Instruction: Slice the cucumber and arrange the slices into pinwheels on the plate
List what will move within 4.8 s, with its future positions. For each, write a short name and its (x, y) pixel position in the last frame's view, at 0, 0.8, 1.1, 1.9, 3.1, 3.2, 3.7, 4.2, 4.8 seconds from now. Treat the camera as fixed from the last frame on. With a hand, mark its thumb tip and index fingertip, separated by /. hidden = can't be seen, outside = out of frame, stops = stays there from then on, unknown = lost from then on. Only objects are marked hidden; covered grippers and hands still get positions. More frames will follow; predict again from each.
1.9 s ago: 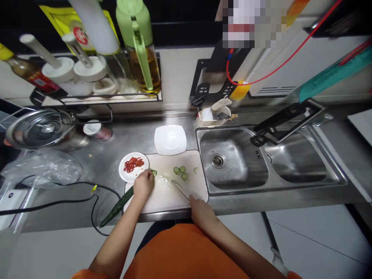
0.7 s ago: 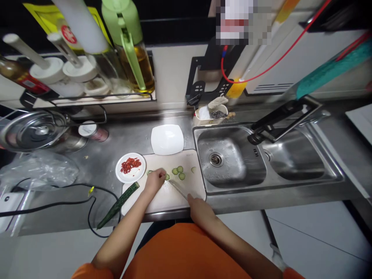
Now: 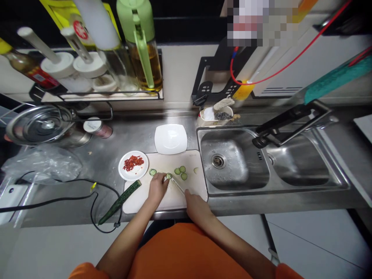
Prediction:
thin cucumber slice: (169, 176) (169, 175) (169, 175) (156, 172) (152, 171) stops
thin cucumber slice: (177, 170) (177, 170) (177, 170) (177, 170) (170, 173) stops
left hand: (166, 179)/(167, 175) (167, 179)/(167, 175) (167, 179)/(167, 174) (156, 171)/(158, 168) (168, 173)/(170, 170) (168, 176)/(168, 172) stops
right hand: (193, 202)/(186, 195) (190, 200)/(184, 194) (197, 208)/(190, 203) (199, 209)/(192, 203) (199, 208)/(192, 203) (200, 208)/(192, 202) (192, 200)/(186, 194) (192, 199)/(186, 193) (196, 206)/(190, 200)

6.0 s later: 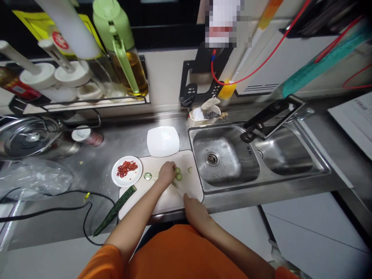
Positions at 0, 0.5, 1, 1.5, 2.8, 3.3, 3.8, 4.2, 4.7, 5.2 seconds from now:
thin cucumber slice: (177, 170) (163, 174) (164, 176) (164, 175) (148, 175) stops
thin cucumber slice: (179, 177) (179, 177) (179, 177) (179, 177) (179, 177) (179, 177) (176, 174) (164, 178) stops
left hand: (175, 172)/(176, 170) (160, 175)/(161, 175) (161, 179)/(162, 175) (161, 179)/(162, 175) (145, 178)/(145, 177) (174, 176)/(175, 173) (175, 174)/(175, 173) (161, 177)/(164, 178) stops

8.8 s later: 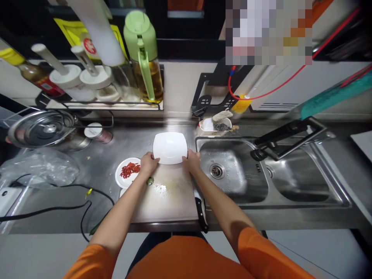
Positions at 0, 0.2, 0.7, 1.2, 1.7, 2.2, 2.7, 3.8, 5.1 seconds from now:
white square plate: (170, 148) (171, 160) (173, 181) stops
thin cucumber slice: (150, 181) (150, 181) (150, 181) (150, 181) (150, 180) (150, 181) (165, 180) (173, 167) (173, 163)
left hand: (158, 159)/(155, 158) (158, 172)/(155, 172) (159, 193)/(156, 194) (148, 188)/(146, 184) (147, 183)/(147, 180) (149, 185)/(148, 185) (163, 177)/(162, 179) (170, 166)/(172, 166) (170, 163)/(171, 163)
right hand: (185, 157)/(186, 154) (187, 171)/(188, 166) (189, 192)/(192, 183) (190, 192)/(193, 182) (185, 196)/(186, 186) (173, 193)/(171, 189) (168, 180)/(167, 182) (177, 170)/(175, 172) (176, 175)/(172, 168)

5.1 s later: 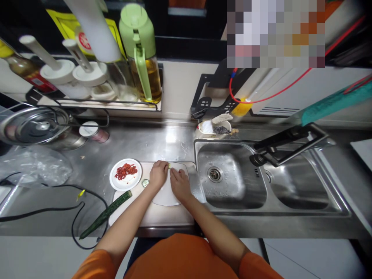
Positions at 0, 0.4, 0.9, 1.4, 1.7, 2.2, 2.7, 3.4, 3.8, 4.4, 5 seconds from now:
thin cucumber slice: (145, 183) (145, 183) (145, 183) (145, 183) (145, 183) (145, 183) (146, 184) (159, 186) (167, 183) (169, 171) (170, 168)
left hand: (167, 165)/(169, 165) (167, 165)/(168, 165) (167, 165)/(168, 165) (166, 166)/(168, 165) (157, 168)/(159, 166) (143, 186)/(143, 181) (144, 186)/(144, 182) (157, 187)/(155, 186) (163, 178)/(166, 183) (169, 173)/(166, 171) (166, 170)/(166, 168)
right hand: (173, 178)/(169, 171) (173, 178)/(170, 171) (173, 179)/(169, 170) (173, 179)/(170, 170) (173, 180)/(171, 173) (174, 188)/(172, 182) (174, 190)/(171, 184) (163, 183)/(162, 181) (169, 180)/(170, 182) (174, 170)/(173, 171) (173, 165)/(172, 166)

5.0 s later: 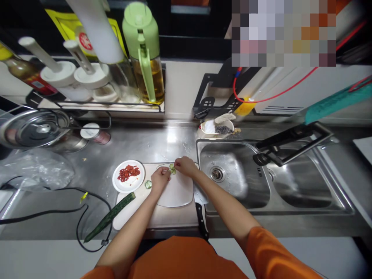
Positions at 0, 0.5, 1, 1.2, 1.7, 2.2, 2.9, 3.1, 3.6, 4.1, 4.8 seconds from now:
left hand: (169, 171)/(169, 169) (169, 171)/(169, 170) (168, 171)/(168, 168) (169, 171)/(169, 170) (169, 171)/(170, 171) (169, 171)/(170, 171) (145, 186)/(145, 182) (148, 187)/(146, 182) (148, 186)/(147, 183) stops
right hand: (176, 166)/(175, 167) (175, 166)/(175, 167) (175, 166)/(175, 167) (175, 166)/(175, 167) (175, 166)/(176, 168) (176, 166)/(177, 169) (179, 182)/(179, 185) (178, 189)/(178, 192) (177, 192)/(178, 194) (177, 193)/(177, 196) (176, 194)/(176, 196)

